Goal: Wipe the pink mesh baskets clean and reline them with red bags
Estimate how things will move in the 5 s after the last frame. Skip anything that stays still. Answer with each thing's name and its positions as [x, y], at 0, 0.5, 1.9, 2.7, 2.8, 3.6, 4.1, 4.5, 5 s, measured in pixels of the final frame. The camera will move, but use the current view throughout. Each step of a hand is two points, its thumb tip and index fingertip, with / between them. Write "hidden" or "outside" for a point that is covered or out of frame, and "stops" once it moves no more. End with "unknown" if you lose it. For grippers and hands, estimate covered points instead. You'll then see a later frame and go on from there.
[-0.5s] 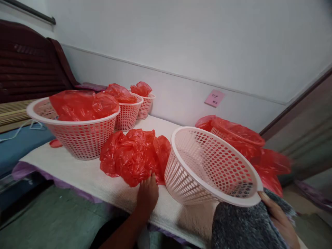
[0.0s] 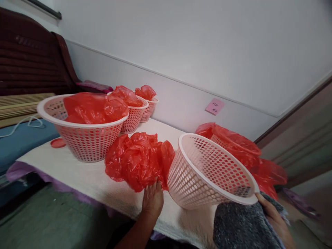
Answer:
pink mesh basket: [210, 174] [205, 170] [230, 194] [223, 188] [220, 186] [224, 188] stops
blue-grey cleaning cloth: [243, 225] [235, 217] outside outside outside outside [235, 236] [237, 234] [232, 221]
left hand: [157, 189]/[159, 180] [156, 189]/[158, 180] [162, 187]/[159, 179] [158, 185]/[156, 177] [157, 185]/[156, 178] [157, 185]/[156, 178] [158, 185]/[156, 180] [161, 186]/[159, 179] [152, 180]/[149, 174]

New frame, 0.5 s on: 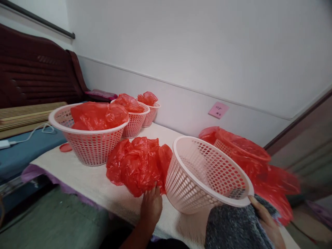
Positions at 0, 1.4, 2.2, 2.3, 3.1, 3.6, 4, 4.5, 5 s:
pink mesh basket: [204, 176] [228, 202] [221, 195] [218, 193] [222, 195] stops
blue-grey cleaning cloth: [236, 227] outside outside outside outside outside [243, 248] [237, 233] [237, 233]
left hand: [156, 194]/[158, 185] [162, 193]/[159, 184] [158, 190]/[156, 182] [157, 190]/[156, 183] [157, 190]/[156, 183] [158, 190]/[156, 185] [161, 192]/[159, 184] [151, 184]/[149, 179] [149, 190]/[152, 180]
right hand: [242, 209]/[244, 197] [285, 218]/[276, 214] [270, 208]/[269, 206] [268, 204]/[258, 200] [279, 230]/[267, 223] [241, 245]/[240, 230] [231, 236]/[224, 225] [232, 237]/[228, 228] [232, 237]/[228, 230]

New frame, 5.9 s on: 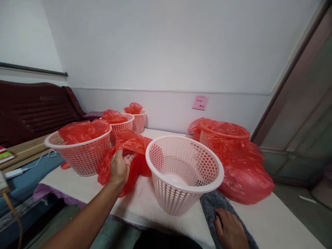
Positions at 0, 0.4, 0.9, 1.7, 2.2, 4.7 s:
pink mesh basket: [182, 174] [182, 174] [182, 174] [182, 174] [182, 174] [193, 187]
red plastic bag: [133, 152] [134, 146] [142, 124] [196, 110] [200, 163] [174, 188]
left hand: [124, 148]/[126, 146] [130, 134]/[131, 132] [140, 104]/[144, 103] [157, 18]/[177, 18] [165, 66]/[170, 69] [188, 222]/[185, 222]

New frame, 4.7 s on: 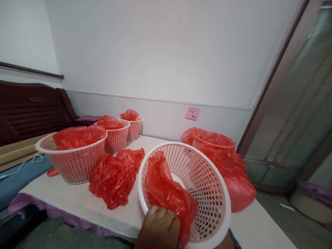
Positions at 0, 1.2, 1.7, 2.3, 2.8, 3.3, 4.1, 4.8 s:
pink mesh basket: [186, 194] [178, 193] [179, 190] [176, 190] [174, 191] [173, 194] stops
red plastic bag: [169, 195] [162, 198] [166, 199] [165, 195] [175, 193] [184, 194] [179, 196] [179, 190]
left hand: [181, 227]/[178, 227] [187, 242]/[180, 242] [183, 227]/[182, 241] [179, 227]/[185, 219] [177, 224]/[184, 223] [177, 232]/[181, 227] [180, 226]/[184, 227] [181, 229]/[185, 216]
right hand: [206, 223]/[200, 216] [190, 198]/[187, 181] [193, 199]/[187, 188] [194, 195]/[193, 201] [212, 187]/[210, 186] [222, 182]/[221, 182] [213, 200]/[211, 179] [217, 197]/[212, 195]

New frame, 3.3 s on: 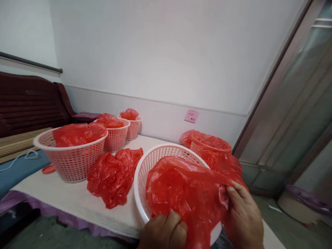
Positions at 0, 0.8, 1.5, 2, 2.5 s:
red plastic bag: [187, 194] [182, 196] [183, 189] [199, 179] [209, 175]
left hand: [183, 230]/[185, 226] [184, 225]/[187, 225] [185, 227]/[188, 215] [181, 225]/[184, 235] [181, 221]/[184, 235]
right hand: [223, 183]/[221, 183] [215, 200]/[212, 180] [219, 197]/[213, 195] [235, 189]/[235, 185] [261, 208]/[250, 197]

